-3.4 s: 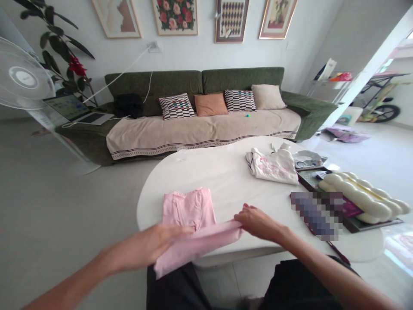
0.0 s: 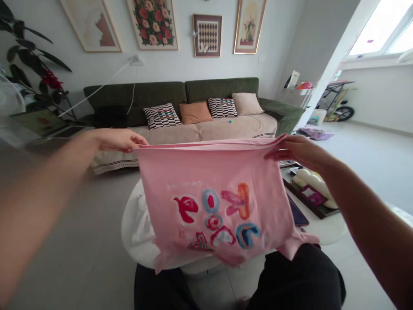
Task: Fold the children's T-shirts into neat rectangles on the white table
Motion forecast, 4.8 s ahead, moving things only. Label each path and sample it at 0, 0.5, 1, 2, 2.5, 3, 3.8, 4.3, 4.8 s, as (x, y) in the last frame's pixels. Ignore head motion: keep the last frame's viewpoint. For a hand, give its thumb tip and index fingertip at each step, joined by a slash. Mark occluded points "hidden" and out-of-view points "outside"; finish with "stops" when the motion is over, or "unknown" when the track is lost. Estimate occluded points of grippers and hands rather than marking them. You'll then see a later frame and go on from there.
pink children's T-shirt: (216, 202) (211, 160) (216, 215) (202, 204) (195, 187) (192, 197) (206, 214) (210, 214) (210, 214)
right hand: (281, 143)/(271, 147) (283, 162)/(275, 156) (274, 236)/(260, 227) (227, 219)/(236, 205) (220, 203)/(222, 195) (251, 131)/(249, 133) (261, 235)/(248, 226) (229, 221)/(230, 208) (232, 225)/(233, 212)

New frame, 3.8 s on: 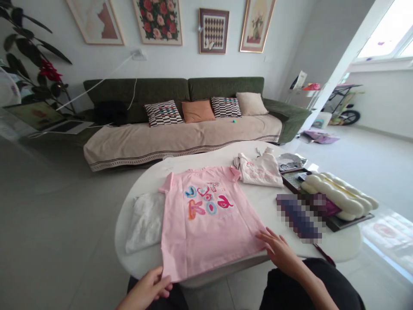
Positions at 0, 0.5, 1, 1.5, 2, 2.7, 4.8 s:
pink children's T-shirt: (208, 220) (211, 219) (211, 219) (211, 219) (211, 219) (214, 220) (223, 224)
left hand: (171, 272)/(171, 276) (199, 202)/(196, 191) (199, 182)/(196, 176) (227, 185)/(225, 177) (214, 181)/(214, 175) (178, 179)/(176, 179) (184, 175)/(185, 173)
right hand: (269, 247)/(254, 236) (233, 229)/(233, 215) (235, 233)/(237, 219) (236, 233)/(237, 219) (224, 201)/(225, 194) (172, 254)/(174, 243) unknown

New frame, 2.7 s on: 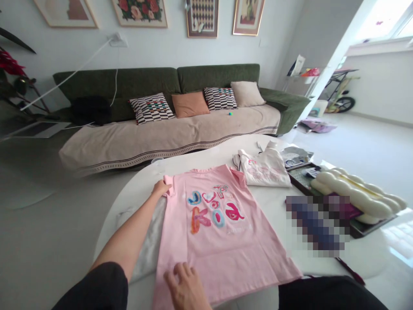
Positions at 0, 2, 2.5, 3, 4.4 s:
pink children's T-shirt: (216, 231) (226, 235) (226, 233) (225, 233) (215, 239)
left hand: (172, 186)/(168, 186) (178, 181)/(179, 178) (176, 179)/(175, 178) (200, 201)/(196, 189) (203, 179)/(204, 179)

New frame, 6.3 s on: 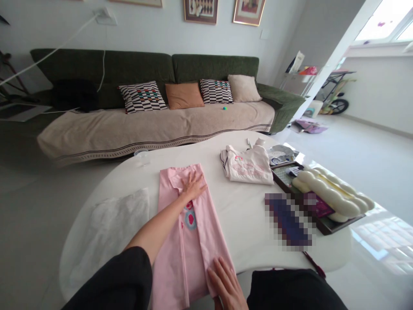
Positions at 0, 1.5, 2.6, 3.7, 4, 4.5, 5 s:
pink children's T-shirt: (190, 232) (187, 228) (177, 295) (186, 234) (184, 234) stops
left hand: (207, 186)/(204, 174) (184, 206)/(185, 193) outside (187, 211)/(193, 200) (198, 213)/(202, 201) stops
right hand: (220, 292)/(209, 270) (218, 299)/(205, 258) outside (209, 201)/(210, 202) (214, 225)/(213, 228) (214, 255)/(217, 249) (198, 219)/(199, 203)

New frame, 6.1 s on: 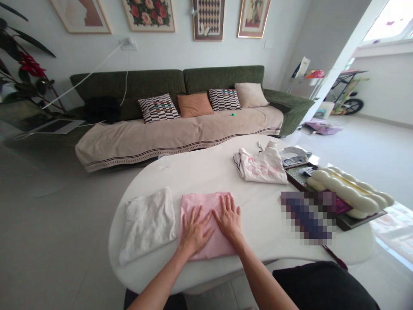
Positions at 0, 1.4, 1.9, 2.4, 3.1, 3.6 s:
pink children's T-shirt: (209, 226) (222, 247) (213, 216) (236, 227) stops
left hand: (213, 232)/(213, 213) (191, 239)/(195, 229) (177, 246)/(178, 233) (200, 245)/(200, 236) (216, 243)/(214, 249) (211, 225)/(208, 222)
right hand: (215, 211)/(223, 197) (234, 275)/(213, 256) (229, 198)/(219, 198) (265, 255)/(260, 258) (266, 227)/(264, 226) (258, 214)/(259, 212)

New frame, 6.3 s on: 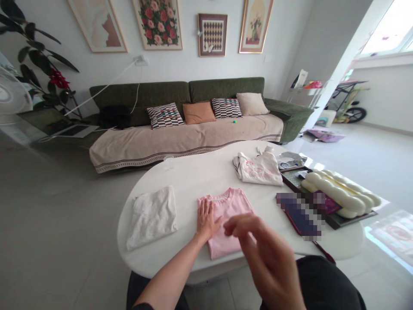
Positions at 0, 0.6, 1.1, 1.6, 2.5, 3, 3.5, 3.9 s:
pink children's T-shirt: (227, 220) (227, 220) (230, 226) (227, 227) (258, 155) (259, 165) stops
left hand: (220, 217)/(212, 202) (205, 223)/(200, 210) (213, 228)/(209, 226) (223, 232)/(215, 218) (209, 219)/(211, 207) unknown
right hand: (247, 242)/(237, 242) (231, 221)/(235, 207) (250, 218)/(252, 221) (229, 238)/(231, 237) (259, 158)/(261, 164) (276, 166)/(275, 163) (246, 171)/(250, 165) (225, 218)/(224, 208)

